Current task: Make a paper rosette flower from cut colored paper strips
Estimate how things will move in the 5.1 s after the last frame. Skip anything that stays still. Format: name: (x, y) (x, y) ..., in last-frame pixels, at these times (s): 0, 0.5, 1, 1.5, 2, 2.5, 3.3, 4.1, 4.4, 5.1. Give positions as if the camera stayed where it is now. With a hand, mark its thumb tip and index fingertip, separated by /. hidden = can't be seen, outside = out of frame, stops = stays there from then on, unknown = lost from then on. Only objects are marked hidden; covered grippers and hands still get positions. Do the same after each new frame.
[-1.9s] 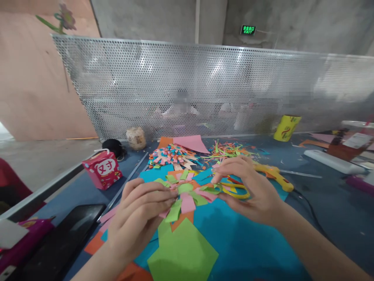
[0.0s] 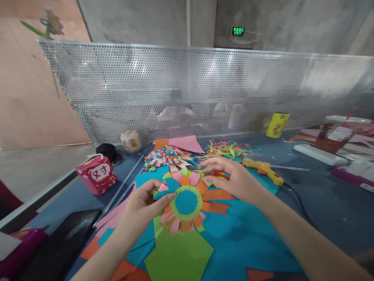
multicolored paper rosette with ribbon tails: (186, 202) (187, 203) (187, 204) (191, 210) (194, 210) (191, 208) (186, 194) (183, 190) (184, 191) (177, 191)
left hand: (176, 193)/(165, 192) (177, 195)/(167, 194) (177, 196)/(167, 194) (178, 202)/(171, 198) (180, 206)/(172, 204) (177, 201)/(168, 199) (173, 207)/(180, 202) (169, 199)/(173, 198) (173, 206)/(179, 201) (178, 216)/(185, 213)
right hand: (208, 179)/(201, 167) (206, 180)/(203, 176) (206, 180)/(202, 173) (207, 183)/(199, 175) (206, 184)/(207, 176) (221, 171)/(221, 163) (204, 187)/(199, 182) (209, 176)/(208, 175) (203, 184)/(199, 180) (208, 184)/(199, 181)

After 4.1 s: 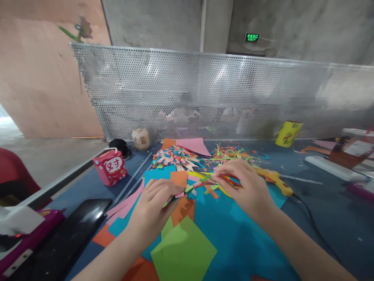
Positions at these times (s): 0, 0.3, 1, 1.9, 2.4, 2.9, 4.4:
multicolored paper rosette with ribbon tails: (192, 188) (193, 189) (186, 188) (184, 187) stops
left hand: (178, 195)/(182, 194) (182, 202)/(188, 198) (187, 212)/(193, 210) (188, 209)/(191, 205) (188, 211)/(191, 207) (189, 215)/(190, 211) (184, 215)/(187, 213)
right hand: (218, 177)/(217, 176) (211, 184)/(208, 180) (216, 185)/(208, 181) (213, 190)/(206, 186) (214, 186)/(208, 183) (215, 186)/(210, 183) (214, 189)/(207, 185)

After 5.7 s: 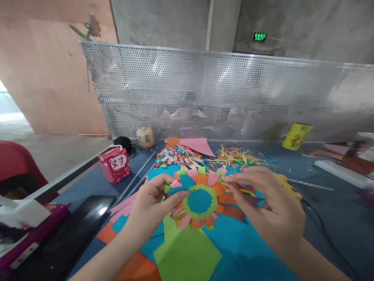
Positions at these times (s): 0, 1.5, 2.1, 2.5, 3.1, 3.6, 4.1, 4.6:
multicolored paper rosette with ribbon tails: (199, 201) (189, 191) (188, 188) (187, 187) (188, 188) (189, 187) (190, 191) (194, 195)
left hand: (186, 191)/(178, 189) (178, 182)/(170, 178) (178, 180)/(170, 178) (179, 181)/(170, 178) (179, 180)/(170, 178) (179, 180)/(171, 179) (179, 184)/(170, 182) (183, 188)/(176, 184)
right hand: (233, 185)/(231, 180) (220, 186)/(220, 172) (221, 186)/(215, 178) (221, 186)/(216, 183) (220, 186)/(216, 183) (229, 179)/(222, 178) (239, 164)/(239, 163) (219, 180)/(218, 181)

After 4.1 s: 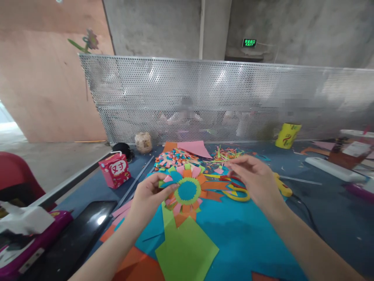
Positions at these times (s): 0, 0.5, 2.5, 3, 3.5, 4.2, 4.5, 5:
multicolored paper rosette with ribbon tails: (188, 190) (191, 194) (185, 185) (175, 176) (179, 179) (186, 185) stops
left hand: (177, 185)/(169, 183) (181, 188)/(174, 185) (172, 179)/(167, 175) (163, 172)/(158, 170) (166, 173)/(159, 172) (169, 202)/(180, 199) (164, 204)/(181, 200) (162, 205)/(181, 202)
right hand: (231, 163)/(231, 163) (214, 179)/(213, 180) (243, 226)/(237, 184) unknown

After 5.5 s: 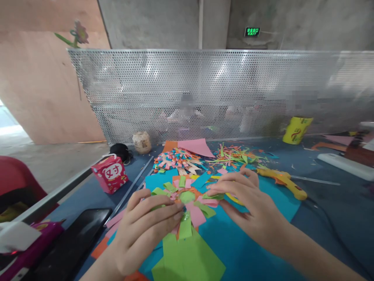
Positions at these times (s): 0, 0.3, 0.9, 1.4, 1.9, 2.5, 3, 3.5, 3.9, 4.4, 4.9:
multicolored paper rosette with ribbon tails: (187, 198) (187, 200) (192, 211) (195, 213) (198, 225) (195, 229) (190, 219) (168, 186) (182, 206) (181, 213) (178, 220)
left hand: (162, 224)/(184, 218) (163, 224)/(183, 218) (181, 197)/(173, 195) (178, 193)/(178, 193) (186, 200)/(184, 200) (182, 195)/(180, 202) (172, 188)/(172, 192) unknown
right hand: (220, 197)/(210, 194) (219, 197)/(209, 195) (221, 183)/(214, 178) (218, 185)/(214, 183) (208, 206)/(206, 206) (209, 196)/(206, 203) (222, 180)/(221, 175) (222, 176)/(227, 179) (213, 204)/(208, 200) (208, 218)/(207, 216) (223, 178)/(221, 178)

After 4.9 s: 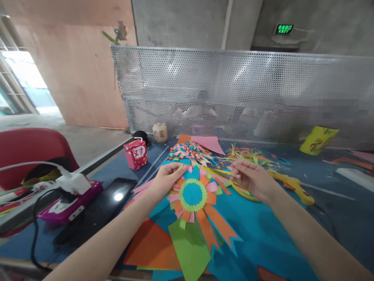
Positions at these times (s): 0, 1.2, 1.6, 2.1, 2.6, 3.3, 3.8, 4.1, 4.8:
multicolored paper rosette with ribbon tails: (192, 194) (202, 178) (191, 166) (198, 167) (207, 168) (205, 167) (206, 169) (206, 168) (210, 171)
left hand: (191, 167)/(189, 173) (190, 170)/(186, 160) (179, 160)/(176, 151) (180, 155)/(181, 148) (189, 169)/(188, 156) (191, 168)/(186, 157) (191, 166)/(186, 154) (189, 163)/(186, 154) (197, 170)/(192, 156)
right hand: (234, 167)/(232, 168) (216, 181)/(220, 185) (236, 167)/(230, 164) (212, 173)/(210, 167) (219, 173)/(218, 171) (222, 168)/(219, 171) (223, 166)/(221, 173) (220, 172)/(220, 171) (221, 170)/(222, 170)

